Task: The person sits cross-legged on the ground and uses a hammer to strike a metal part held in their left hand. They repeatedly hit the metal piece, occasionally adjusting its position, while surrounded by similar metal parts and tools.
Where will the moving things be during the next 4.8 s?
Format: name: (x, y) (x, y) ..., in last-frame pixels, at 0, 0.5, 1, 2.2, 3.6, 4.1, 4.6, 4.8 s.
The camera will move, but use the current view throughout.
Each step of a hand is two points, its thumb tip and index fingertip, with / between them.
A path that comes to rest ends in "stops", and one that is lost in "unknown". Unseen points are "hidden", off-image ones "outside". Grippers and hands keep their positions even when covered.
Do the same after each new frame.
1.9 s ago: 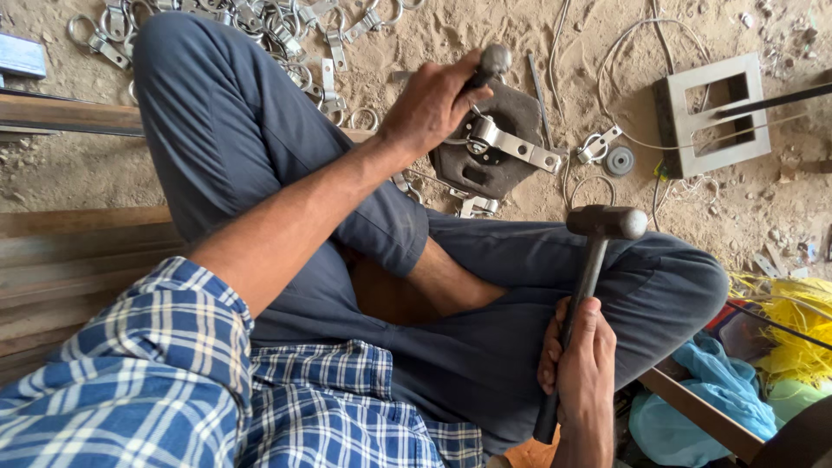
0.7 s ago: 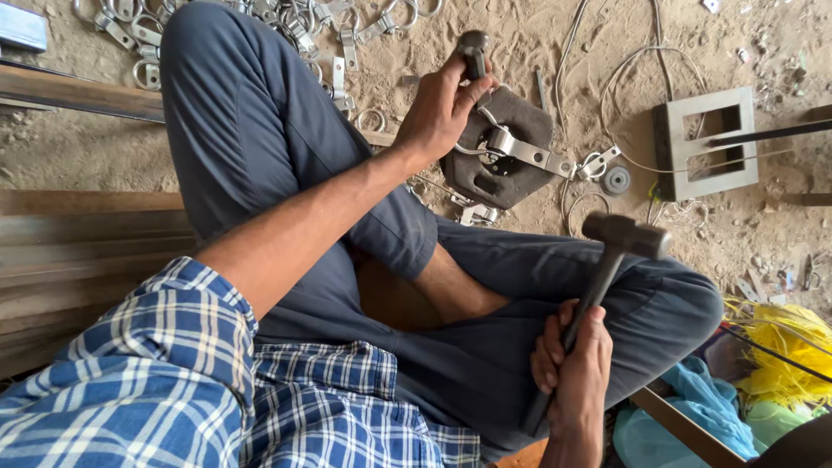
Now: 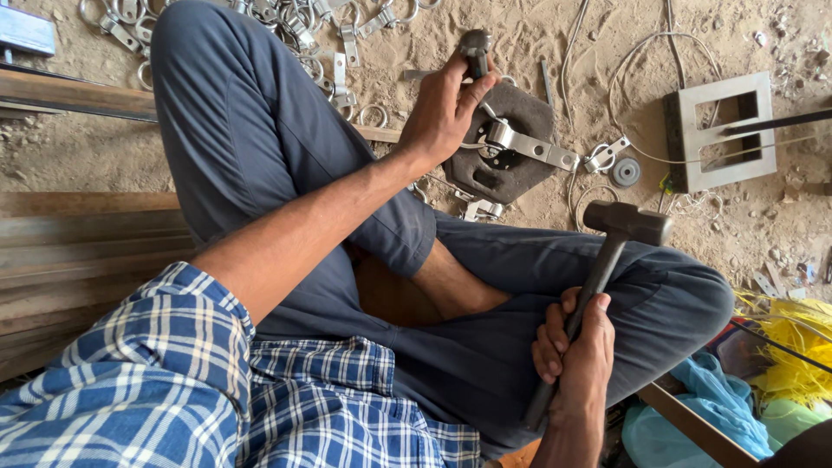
steel hammer: (599, 278) (598, 275) (594, 274) (516, 147) (580, 252) (569, 251) (561, 246) (563, 248)
steel punch with mushroomed head: (477, 61) (480, 63) (481, 63) (486, 99) (456, 57) (451, 63) (437, 60) (434, 71)
metal strap bracket with ring: (514, 139) (514, 139) (513, 138) (485, 140) (510, 139) (503, 139) stops
left hand: (489, 80)/(487, 81) (492, 82)/(491, 79) (495, 81)/(493, 75) (497, 103)/(505, 79) (480, 105)/(462, 82) (484, 101)/(460, 85) (466, 106)/(449, 83) (455, 113)/(442, 91)
right hand: (610, 293)/(565, 306) (610, 291)/(563, 304) (609, 289)/(563, 303) (502, 175)/(493, 206) (594, 262)/(554, 280) (583, 258)/(545, 280) (577, 251)/(542, 272) (579, 252)/(544, 273)

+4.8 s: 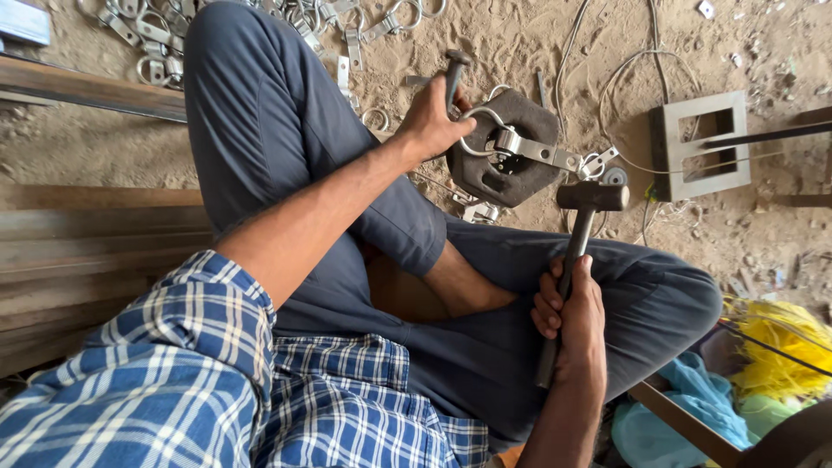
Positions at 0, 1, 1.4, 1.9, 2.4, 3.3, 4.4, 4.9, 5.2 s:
steel hammer: (576, 250) (573, 253) (575, 248) (588, 244) (593, 243) (589, 243) (563, 240) (755, 369) (563, 251)
steel punch with mushroomed head: (452, 81) (423, 68) (444, 49) (548, 111) (567, 118) (544, 162) (549, 176) (555, 175) (553, 182)
left hand: (471, 121)/(459, 100) (436, 80)/(433, 89) (456, 59)/(455, 63) (565, 131)/(557, 119) (580, 143)/(566, 129) (562, 181)/(554, 156) (561, 196)/(552, 176) (565, 194)/(561, 173) (554, 197)/(545, 180)
right hand: (591, 254)/(557, 273) (587, 253)/(553, 271) (589, 251)/(554, 270) (600, 249)/(567, 268) (607, 247)/(570, 265) (609, 250)/(566, 266) (540, 261)/(523, 286) (742, 368)/(702, 342) (553, 267)/(536, 282)

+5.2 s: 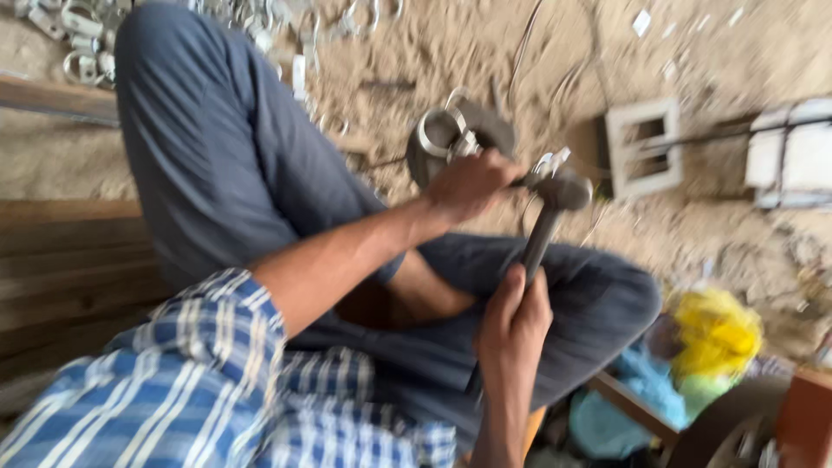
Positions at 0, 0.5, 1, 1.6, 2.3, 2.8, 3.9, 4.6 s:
steel hammer: (536, 250) (592, 311) (595, 302) (594, 297) (592, 303) (584, 301) (585, 298) (563, 289)
steel punch with mushroomed head: (523, 181) (504, 98) (550, 90) (520, 96) (497, 92) (504, 94) (509, 104) hidden
left hand: (524, 196)/(515, 179) (520, 108)/(514, 112) (541, 121)/(552, 76) (521, 120)/(512, 87) (481, 126)/(492, 87) (475, 117)/(495, 87) (478, 116)/(495, 98) (461, 117)/(467, 98)
right hand: (526, 265)/(510, 281) (603, 324)/(563, 334) (603, 312)/(564, 326) (604, 312)/(565, 325) (604, 313)/(564, 326) (595, 311)/(558, 325) (596, 307)/(558, 322) (578, 302)/(542, 319)

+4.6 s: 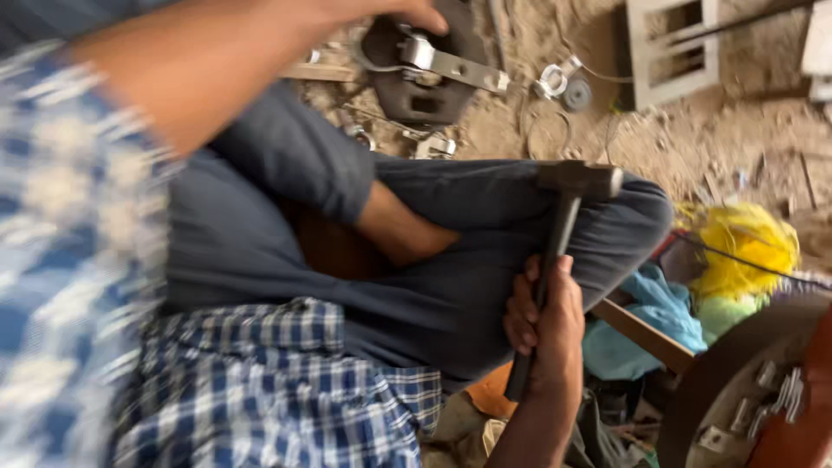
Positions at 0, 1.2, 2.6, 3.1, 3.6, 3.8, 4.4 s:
steel hammer: (558, 244) (572, 259) (579, 253) stops
steel punch with mushroomed head: hidden (372, 82) (508, 18) (521, 26) (555, 64) (557, 53) (515, 32)
metal strap bracket with ring: (432, 60) (432, 99) (487, 79) (443, 50) stops
left hand: (451, 55)/(457, 31) (366, 84)/(379, 70) (518, 37)/(517, 11) (527, 50)/(531, 10) (552, 86)/(561, 61) (551, 78)/(557, 51) (513, 59)/(529, 19)
right hand: (575, 259)/(535, 280) (590, 267)/(548, 287) (597, 266)/(553, 286) (603, 266)/(559, 284) (599, 261)/(553, 279) stops

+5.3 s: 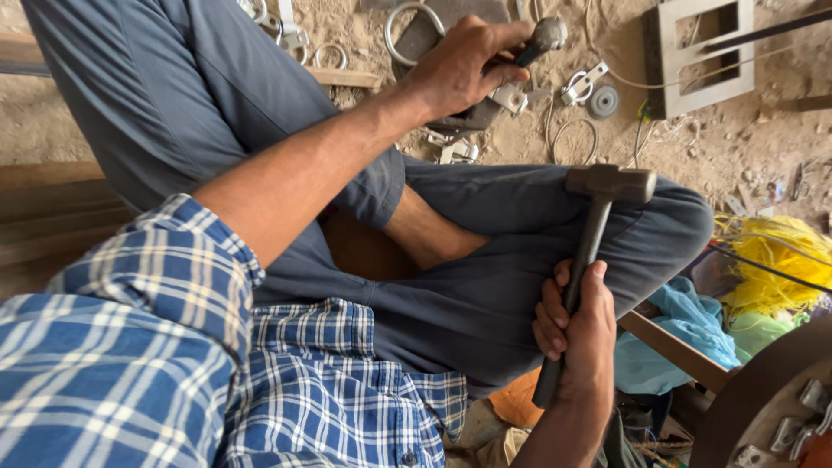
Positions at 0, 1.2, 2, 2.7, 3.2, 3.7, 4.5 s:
steel hammer: (588, 250) (588, 275) (609, 264) (773, 300) (567, 235) (572, 252) (582, 253)
steel punch with mushroomed head: (534, 48) (525, 51) (520, 45) (531, 70) (526, 66) outside (458, 48)
metal strap bracket with ring: (494, 90) (494, 90) (494, 90) (494, 90) (494, 90) (428, 107) (473, 74)
left hand: (527, 71)/(535, 53) (528, 69)/(523, 63) (524, 76)/(524, 54) (529, 89)/(531, 73) (520, 84)/(525, 68) (457, 38)/outside (450, 85)/(435, 36)
right hand: (607, 261)/(560, 278) (603, 292)/(554, 303) (626, 282)/(574, 297) (831, 279)/(734, 274) (583, 254)/(534, 275) (590, 267)/(542, 286) (601, 266)/(552, 282)

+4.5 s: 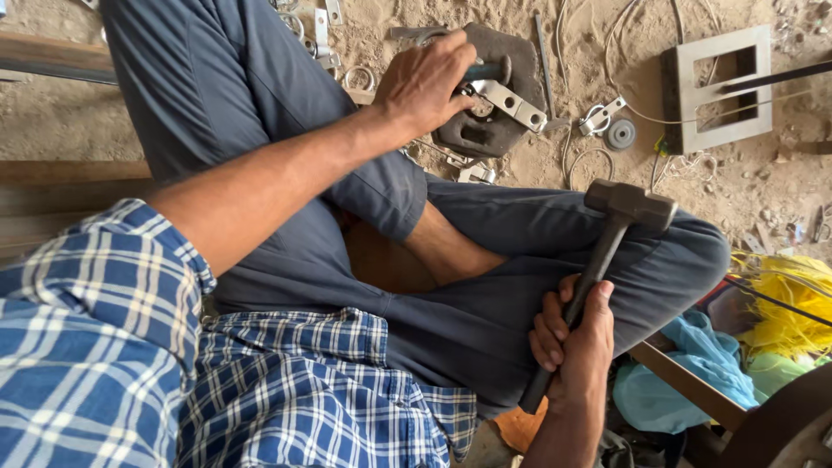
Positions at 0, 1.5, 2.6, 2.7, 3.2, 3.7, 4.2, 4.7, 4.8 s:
steel hammer: (595, 268) (587, 257) (589, 276) (586, 291) (605, 286) (615, 283) (604, 281) stops
steel punch with mushroomed head: (481, 72) (534, 113) (504, 59) outside outside (588, 103) (434, 1) (495, 47) (521, 43)
metal strap bracket with ring: (495, 95) (463, 83) (463, 83) (463, 83) (485, 87) (515, 97) (439, 76) (466, 103) (465, 103)
left hand: (472, 105)/(461, 59) (540, 133)/(540, 117) (512, 65)/(504, 67) (459, 24)/(454, 13) outside (579, 90)/(574, 87) (452, 42)/(427, 11) (476, 62)/(479, 40) (486, 60)/(497, 40)
right hand: (614, 281)/(565, 295) (603, 275)/(552, 292) (597, 297)/(550, 301) (597, 307)/(552, 312) (617, 304)/(567, 312) (629, 298)/(577, 309) (618, 297)/(568, 307) stops

